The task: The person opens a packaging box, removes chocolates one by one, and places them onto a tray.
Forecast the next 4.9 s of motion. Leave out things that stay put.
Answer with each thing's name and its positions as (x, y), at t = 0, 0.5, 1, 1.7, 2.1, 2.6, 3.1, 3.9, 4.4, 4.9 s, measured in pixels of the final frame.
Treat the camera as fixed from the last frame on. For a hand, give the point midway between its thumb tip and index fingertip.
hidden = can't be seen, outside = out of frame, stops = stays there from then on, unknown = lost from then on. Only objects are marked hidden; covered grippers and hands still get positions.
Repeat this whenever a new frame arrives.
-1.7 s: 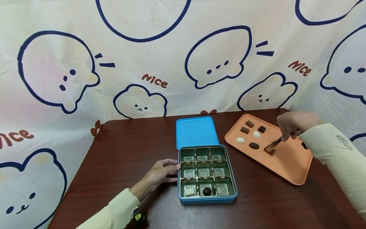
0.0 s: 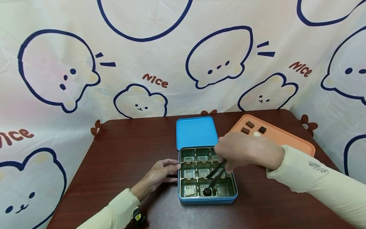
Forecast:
metal tongs: (220, 170) (216, 177) (214, 179) (215, 178) (218, 166) (234, 141) (256, 131) (278, 133) (280, 135) hidden
dark round chocolate: (207, 191) (207, 191) (207, 191) (208, 191) (209, 178) (224, 151) (247, 137) (270, 140) stops
right hand: (222, 169) (220, 176) (218, 178) (219, 175) (224, 165) (239, 145) (263, 130) (284, 131) (288, 132) unknown

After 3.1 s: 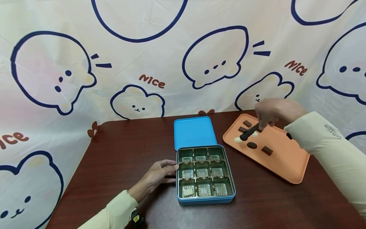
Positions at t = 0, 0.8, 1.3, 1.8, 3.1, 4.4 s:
metal tongs: (253, 130) (275, 132) (277, 134) hidden (200, 171) (193, 183)
dark round chocolate: (244, 137) (266, 139) stops
right hand: (259, 129) (280, 129) (284, 131) unknown

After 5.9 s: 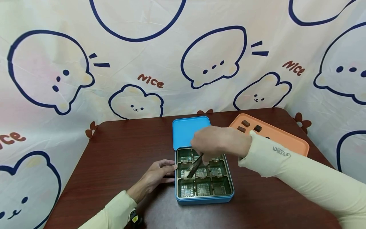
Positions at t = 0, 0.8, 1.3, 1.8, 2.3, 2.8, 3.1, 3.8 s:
metal tongs: (197, 163) (220, 139) (242, 126) (256, 122) (271, 123) (278, 126) stops
white rectangular chocolate: (189, 175) (211, 147) (233, 133) (247, 129) (260, 129) (270, 131) (271, 133) (272, 134)
right hand: (202, 162) (224, 140) (248, 127) (263, 123) (277, 123) (284, 127) stops

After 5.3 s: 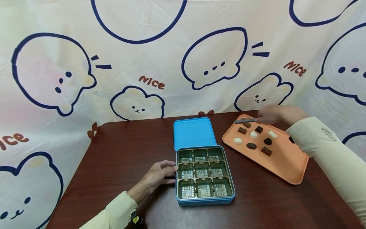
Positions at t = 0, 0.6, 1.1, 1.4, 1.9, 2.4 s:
metal tongs: (253, 120) (247, 133) (249, 146) (251, 152) (251, 157) (254, 166)
right hand: (257, 124) (251, 136) (253, 149) (251, 155) (250, 160) (252, 168)

